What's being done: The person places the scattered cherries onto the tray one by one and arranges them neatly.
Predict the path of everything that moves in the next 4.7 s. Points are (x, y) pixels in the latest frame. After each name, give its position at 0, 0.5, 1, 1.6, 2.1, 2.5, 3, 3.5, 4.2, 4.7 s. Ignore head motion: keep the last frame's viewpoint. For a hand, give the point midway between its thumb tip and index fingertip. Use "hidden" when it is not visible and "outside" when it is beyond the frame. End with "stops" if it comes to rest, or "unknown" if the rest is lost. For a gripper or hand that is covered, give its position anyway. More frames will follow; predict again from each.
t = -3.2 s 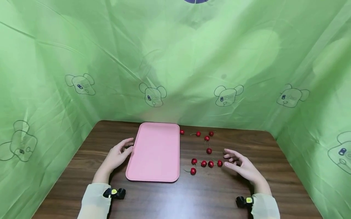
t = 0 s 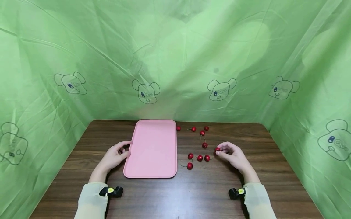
red cherry: (218, 150) (207, 141) (180, 123) (154, 123) (143, 130) (138, 134) stops
right hand: (217, 151) (206, 141) (178, 123) (152, 123) (141, 131) (135, 135) (136, 136) (142, 132) (178, 125) (198, 133)

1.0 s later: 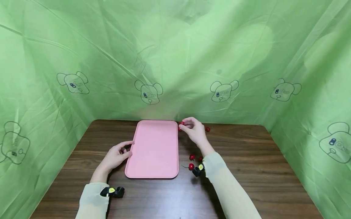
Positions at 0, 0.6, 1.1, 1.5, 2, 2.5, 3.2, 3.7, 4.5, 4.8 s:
red cherry: (182, 123) (156, 123) (145, 130) (140, 135) stops
right hand: (180, 124) (154, 123) (142, 131) (137, 135) (138, 136) (144, 132) (180, 126) (200, 134) (208, 145) (207, 146)

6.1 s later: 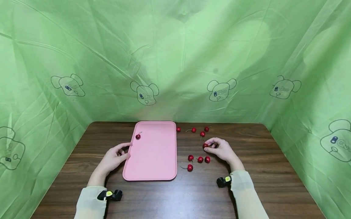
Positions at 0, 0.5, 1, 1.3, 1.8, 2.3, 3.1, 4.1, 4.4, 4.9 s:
red cherry: (205, 146) (205, 145) (205, 146) (207, 145) (206, 142) (193, 138) (157, 129) (147, 135) stops
right hand: (205, 148) (205, 148) (205, 148) (207, 147) (206, 144) (193, 140) (156, 130) (145, 136) stops

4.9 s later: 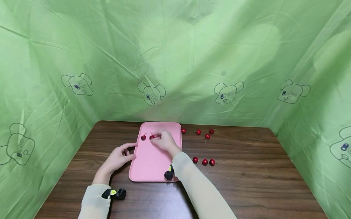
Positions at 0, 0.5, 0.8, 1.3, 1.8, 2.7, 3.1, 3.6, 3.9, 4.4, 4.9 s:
right hand: (150, 138) (150, 138) (151, 139) (152, 137) (162, 136) (200, 145) (211, 155) (213, 160) (213, 163) stops

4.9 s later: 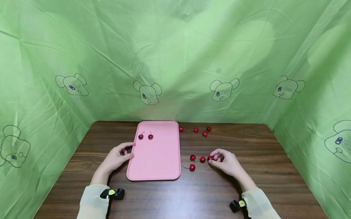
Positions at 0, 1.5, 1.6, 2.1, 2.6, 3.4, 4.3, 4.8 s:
red cherry: (210, 158) (211, 156) (211, 156) (211, 156) (211, 156) (212, 155) (209, 142) (193, 130)
right hand: (210, 161) (211, 158) (212, 158) (211, 159) (211, 158) (211, 158) (208, 144) (191, 131)

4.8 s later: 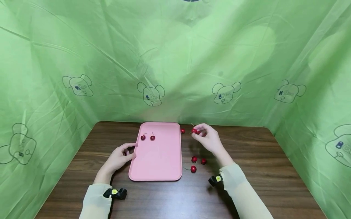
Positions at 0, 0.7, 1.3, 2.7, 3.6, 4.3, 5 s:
red cherry: (195, 131) (176, 127) (166, 131) (162, 137) stops
right hand: (193, 133) (174, 128) (163, 132) (160, 138) (160, 138) (166, 126) (193, 126)

